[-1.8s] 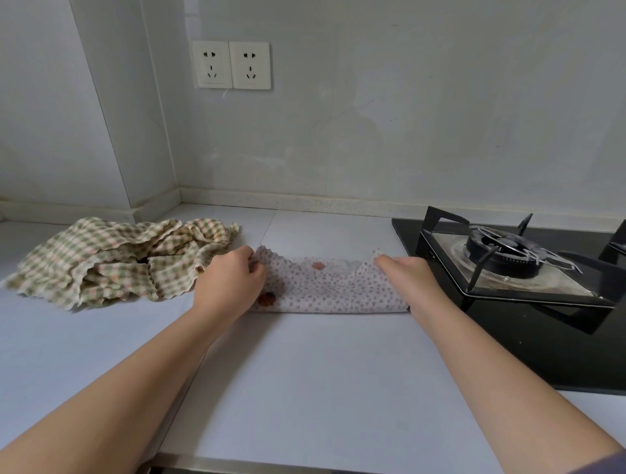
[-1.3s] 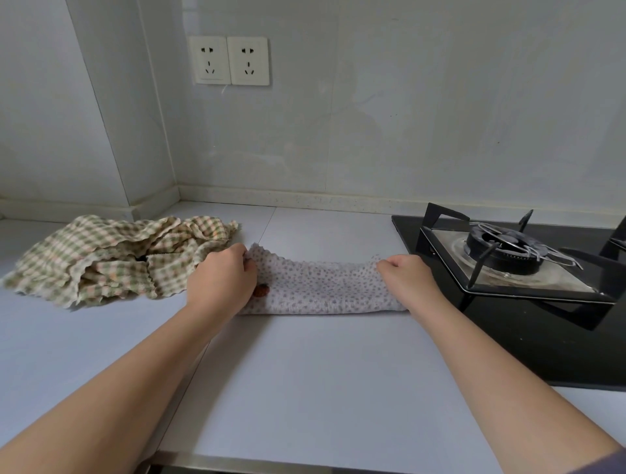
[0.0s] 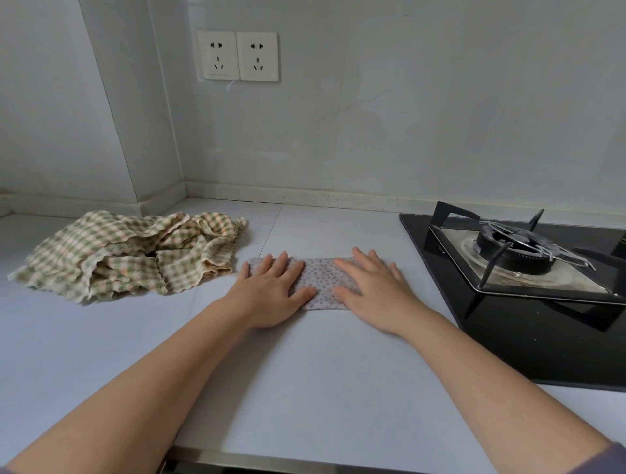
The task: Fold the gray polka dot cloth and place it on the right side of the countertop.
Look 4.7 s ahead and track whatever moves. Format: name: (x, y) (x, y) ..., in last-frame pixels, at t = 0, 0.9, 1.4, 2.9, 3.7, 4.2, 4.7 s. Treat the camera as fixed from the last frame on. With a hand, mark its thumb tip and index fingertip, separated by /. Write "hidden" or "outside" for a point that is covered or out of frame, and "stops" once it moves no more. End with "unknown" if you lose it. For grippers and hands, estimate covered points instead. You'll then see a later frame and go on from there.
gray polka dot cloth: (323, 282) (326, 274) (317, 283) (325, 285) (332, 278) (336, 269) (354, 268)
left hand: (312, 285)/(303, 256) (305, 280)/(303, 273) (262, 251)/(279, 255) (290, 259)/(286, 276) (342, 310)/(326, 286) (306, 264)/(307, 276) (327, 259)/(330, 242)
right hand: (336, 282)/(331, 258) (357, 292)/(337, 253) (343, 287)/(321, 270) (356, 268)/(365, 285) (373, 264)/(363, 266) (354, 288)/(349, 245) (359, 249)/(361, 237)

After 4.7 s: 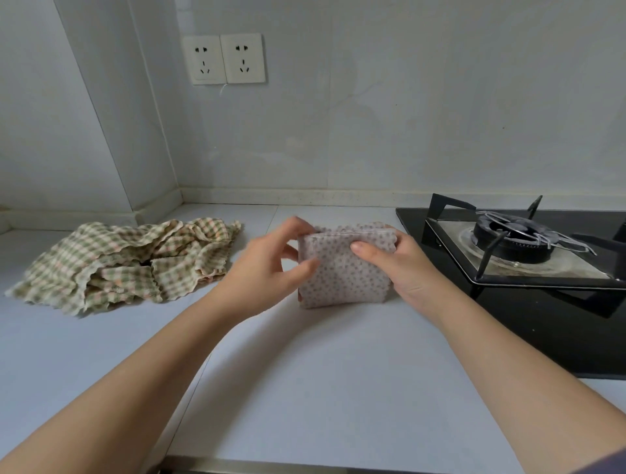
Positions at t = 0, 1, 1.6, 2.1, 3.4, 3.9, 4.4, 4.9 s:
gray polka dot cloth: (344, 267) (357, 287) (347, 295) (465, 185) outside outside outside outside
left hand: (317, 260)/(318, 242) (316, 280)/(303, 275) (324, 303)/(326, 298) (430, 159)/(438, 162) outside outside outside outside
right hand: (349, 248)/(351, 236) (354, 246)/(372, 252) (348, 228)/(349, 230) (486, 48)/(506, 59) outside outside outside outside

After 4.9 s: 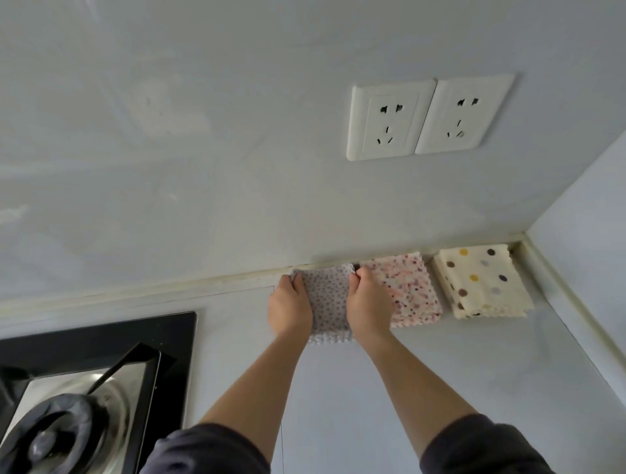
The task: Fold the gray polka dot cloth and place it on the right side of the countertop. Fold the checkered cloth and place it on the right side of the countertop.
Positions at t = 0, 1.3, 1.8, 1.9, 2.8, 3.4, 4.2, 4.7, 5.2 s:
left hand: (293, 273)/(295, 290) (301, 316)/(293, 283) outside outside outside outside outside outside outside
right hand: (357, 271)/(356, 281) (328, 309)/(334, 273) outside/(172, 449) outside outside outside outside outside outside

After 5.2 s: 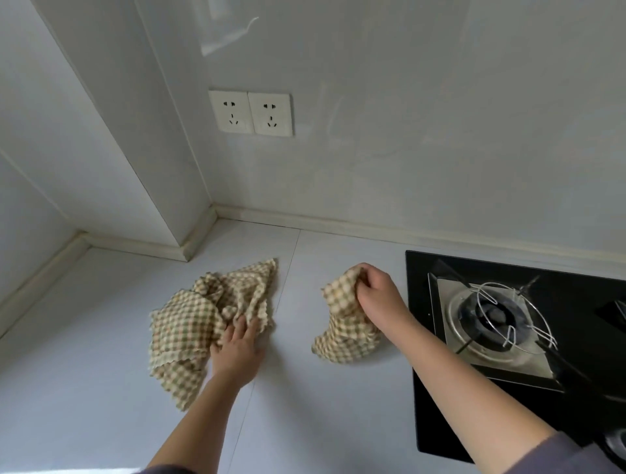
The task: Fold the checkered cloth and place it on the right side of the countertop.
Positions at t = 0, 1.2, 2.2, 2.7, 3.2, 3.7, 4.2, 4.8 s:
green and beige checkered cloth: (347, 321) (317, 315) (285, 331) (333, 349) (329, 345) (332, 338) (337, 357) (342, 361)
left hand: (263, 342)/(255, 314) (305, 307)/(312, 308) (258, 305)/(260, 318) (281, 297)/(285, 299) (294, 362)/(297, 359) (291, 380)/(287, 385) (276, 382)/(275, 388) (291, 328)/(287, 339)
right hand: (355, 280)/(341, 281) (309, 277)/(309, 284) (346, 307)/(342, 312) (349, 287)/(347, 284) (361, 358)/(355, 349) (366, 434)/(361, 399) (380, 391)/(381, 399) (390, 355)/(384, 357)

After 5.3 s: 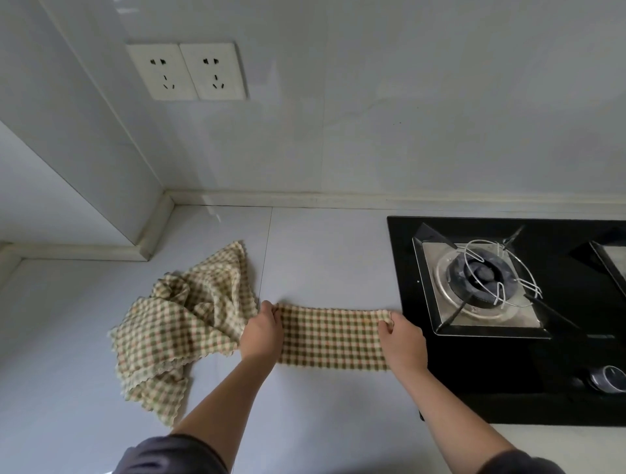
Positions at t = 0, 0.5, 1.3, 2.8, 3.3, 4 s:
green and beige checkered cloth: (333, 338) (334, 336) (331, 346) (340, 351) (335, 355) (343, 357)
left hand: (271, 308)/(272, 316) (315, 332)/(311, 308) (299, 350)/(294, 327) (308, 367)/(319, 352) (308, 338)/(306, 360) (337, 357)/(338, 321)
right hand: (383, 320)/(385, 327) (349, 343)/(360, 312) (353, 372)/(342, 343) (340, 376)/(321, 363) (363, 350)/(361, 365) (362, 347)/(356, 357)

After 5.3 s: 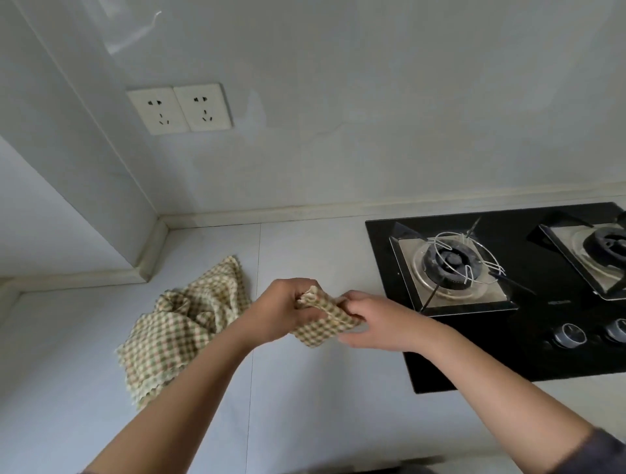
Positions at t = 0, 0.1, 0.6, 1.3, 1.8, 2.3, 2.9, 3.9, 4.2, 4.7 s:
green and beige checkered cloth: (322, 319) (309, 317) (298, 322) (300, 293) (307, 281) (303, 298) (310, 301) (305, 277) (309, 295) (361, 283)
left hand: (320, 313)/(322, 307) (298, 310)/(304, 306) (285, 336)/(281, 310) (275, 296)/(269, 293) (263, 307)/(250, 261) (286, 332)/(272, 317) (275, 322)/(281, 308) (286, 267)/(288, 280) (271, 266)/(284, 280) (337, 266)/(339, 284)
right hand: (337, 338)/(335, 327) (342, 327)/(342, 317) (311, 311)/(290, 271) (313, 276)/(308, 267) (317, 274)/(314, 261) (297, 273)/(302, 273) (315, 257)/(312, 263) (332, 243)/(337, 263) (319, 264)/(315, 269) (386, 254)/(379, 270)

